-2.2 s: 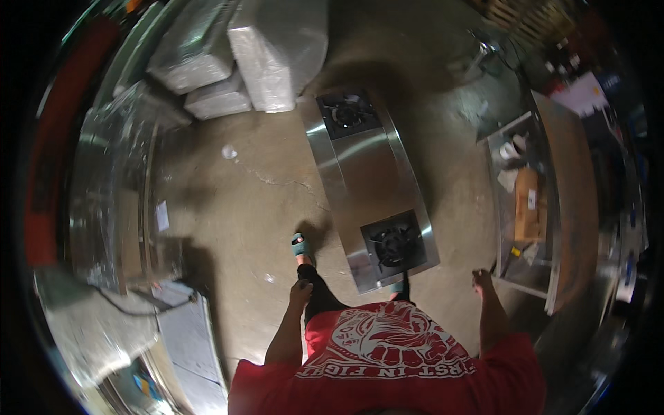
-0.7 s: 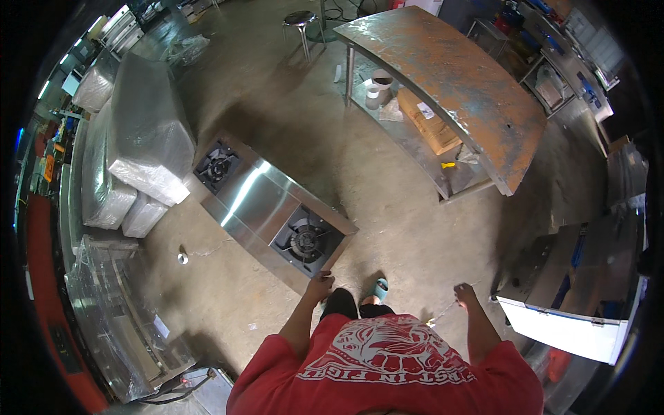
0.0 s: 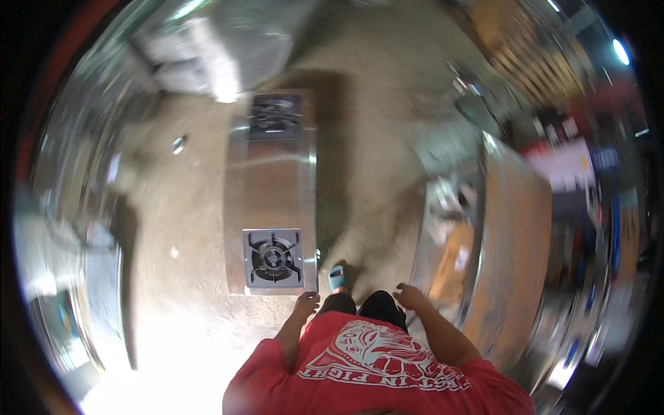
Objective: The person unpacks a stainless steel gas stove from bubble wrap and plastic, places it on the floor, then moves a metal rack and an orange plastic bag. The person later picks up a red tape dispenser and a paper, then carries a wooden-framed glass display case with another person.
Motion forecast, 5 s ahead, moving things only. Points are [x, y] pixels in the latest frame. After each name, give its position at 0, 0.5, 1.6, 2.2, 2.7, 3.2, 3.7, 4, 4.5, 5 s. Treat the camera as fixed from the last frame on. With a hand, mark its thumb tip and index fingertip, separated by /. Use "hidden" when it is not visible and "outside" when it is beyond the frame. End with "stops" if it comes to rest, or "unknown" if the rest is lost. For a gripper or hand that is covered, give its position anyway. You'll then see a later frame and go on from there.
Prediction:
stainless steel two-burner gas stove: [273, 187] [273, 187] [273, 201] [271, 206] [345, 257] [513, 319] [556, 287] [548, 281] [542, 285] [599, 191]
left hand: [317, 297]/[315, 294] [322, 234]/[334, 225] [307, 214]/[310, 205] [317, 217]/[315, 208] [432, 229]/[410, 248] [538, 246]/[524, 256] [548, 229]/[539, 233] [550, 234]/[536, 229] [525, 209]/[515, 209] [352, 96]/[345, 101]
right hand: [392, 294]/[399, 288] [324, 184]/[324, 176] [213, 179]/[224, 173] [200, 165]/[198, 157] [154, 239]/[172, 229] outside [546, 357]/[523, 368] [538, 355]/[522, 365] [554, 340]/[553, 346] [511, 100]/[511, 103]

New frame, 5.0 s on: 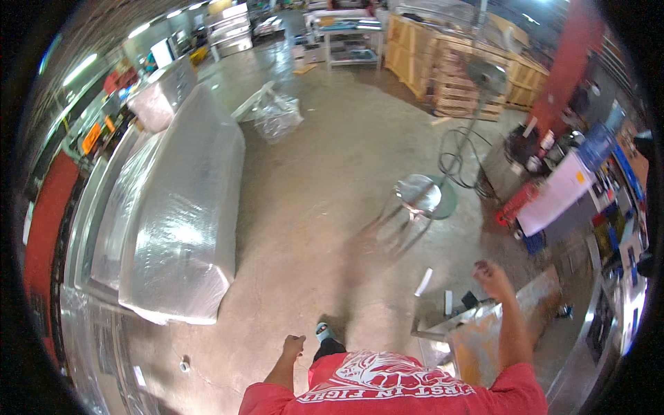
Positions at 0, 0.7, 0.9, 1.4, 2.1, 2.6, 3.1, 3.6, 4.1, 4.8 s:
left hand: [305, 338]/[302, 343] [264, 220]/[264, 227] [270, 197]/[270, 205] [267, 113]/[264, 117] [283, 94]/[282, 97] [271, 63]/[270, 66] [268, 64]/[269, 66] [250, 55]/[249, 57] [259, 50]/[260, 52] [258, 35]/[258, 36]
right hand: [477, 273]/[478, 268] [359, 165]/[364, 168] [322, 113]/[325, 115] [360, 137]/[364, 141] [327, 47]/[328, 50] [324, 62]/[326, 64] [298, 31]/[300, 32] [291, 43]/[294, 45] [282, 30]/[283, 32] [288, 38]/[289, 39]

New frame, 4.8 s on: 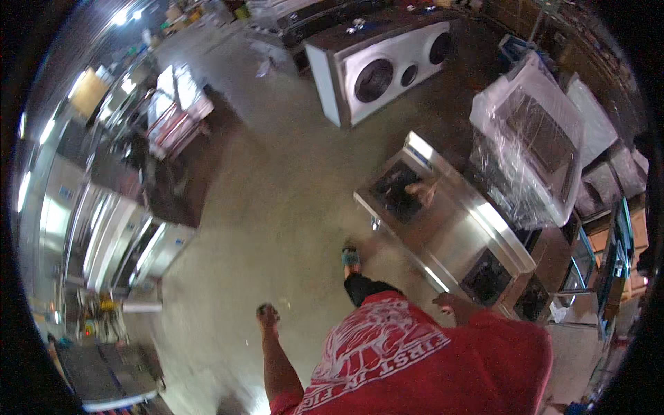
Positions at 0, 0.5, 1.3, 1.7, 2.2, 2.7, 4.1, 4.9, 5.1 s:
left hand: [271, 305]/[270, 305] [279, 210]/[279, 216] [375, 88]/[375, 88] [400, 91]/[398, 93] [388, 88]/[389, 88] [389, 90]/[387, 90] [472, 16]/[470, 19] outside outside
right hand: [437, 292]/[441, 289] [385, 176]/[388, 178] [414, 124]/[417, 136] [447, 108]/[450, 121] [543, 287]/[528, 306] [476, 343]/[475, 346] [503, 55]/[506, 55] [502, 56]/[502, 60] [497, 48]/[497, 50]

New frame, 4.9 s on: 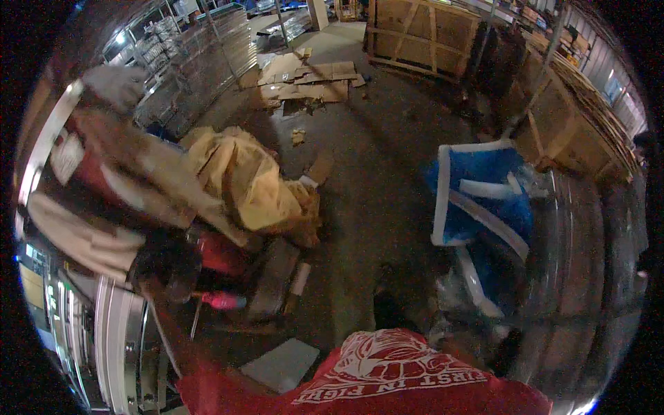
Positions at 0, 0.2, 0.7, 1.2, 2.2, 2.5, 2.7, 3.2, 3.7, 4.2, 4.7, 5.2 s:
left hand: [142, 256]/[134, 254] [143, 278]/[134, 282] [235, 216]/[225, 223] [282, 131]/[274, 133] [309, 44]/[305, 47] [313, 49]/[311, 53] [313, 47]/[311, 50] [308, 13]/[307, 14] [328, 20]/[326, 23] outside outside outside
right hand: [443, 335]/[443, 334] [431, 257]/[431, 256] [416, 140]/[418, 141] [395, 103]/[398, 108] [356, 41]/[357, 44] [344, 19]/[345, 20] [340, 19]/[342, 20] [358, 30]/[360, 33] [362, 6]/[364, 8] [369, 12]/[369, 14] outside outside

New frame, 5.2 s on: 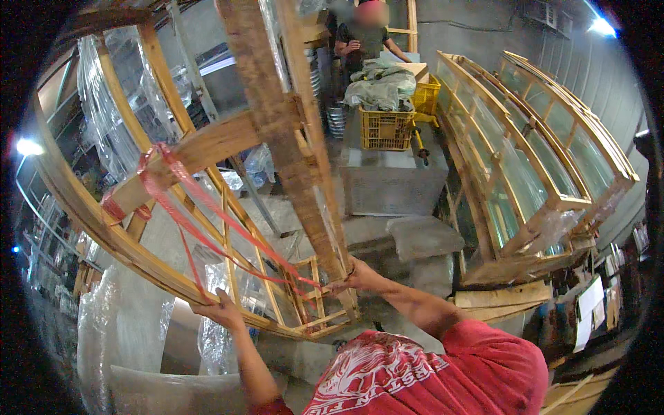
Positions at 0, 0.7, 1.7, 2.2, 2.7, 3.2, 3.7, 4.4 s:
tall wooden crate frame with red straps: [223, 176] [198, 192] [260, 191] stops
left hand: [218, 288]/[189, 298] [187, 279]/[162, 282] [226, 312]/[204, 314] [406, 359]/[398, 348] [559, 228]/[557, 213] [569, 195]/[558, 189] [563, 200]/[553, 198] [569, 197]/[564, 196]
right hand: [331, 286]/[330, 260] [290, 310]/[288, 289] [448, 378]/[455, 373] [577, 373]/[572, 370] unknown

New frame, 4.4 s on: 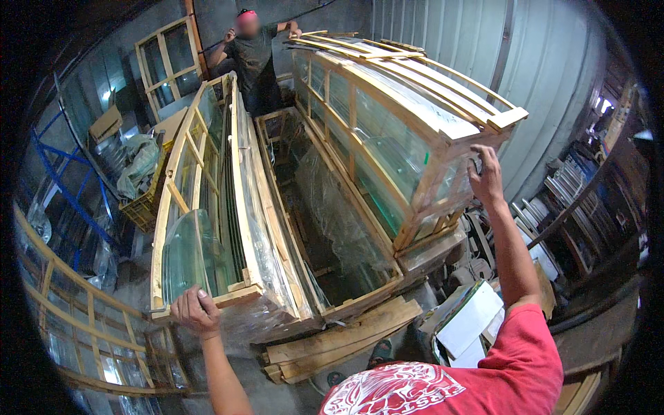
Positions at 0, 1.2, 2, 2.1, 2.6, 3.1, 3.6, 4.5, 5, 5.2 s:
slatted wooden crate lid: [410, 64] [444, 52] [458, 70] [454, 67] [444, 58] stops
small wooden slat piece: hidden [487, 123] [487, 123] [487, 123] [487, 123] [485, 119] [484, 114] [462, 332] [445, 321] [460, 296]
left hand: [198, 291]/[198, 288] [188, 296]/[187, 291] [167, 304]/[161, 302] [170, 304]/[165, 303] [179, 300]/[177, 300] [192, 294]/[192, 297] [194, 290]/[194, 294] [200, 285]/[200, 287] [191, 284]/[189, 286] [187, 286]/[185, 291]
right hand: [473, 162]/[475, 146] [493, 85]/[499, 88] [485, 95]/[488, 93] [478, 95]/[479, 90] [461, 105]/[462, 98] [448, 115]/[456, 112] [481, 118]/[481, 116] [460, 333]/[464, 333] [443, 325]/[442, 326] [453, 362]/[458, 370]

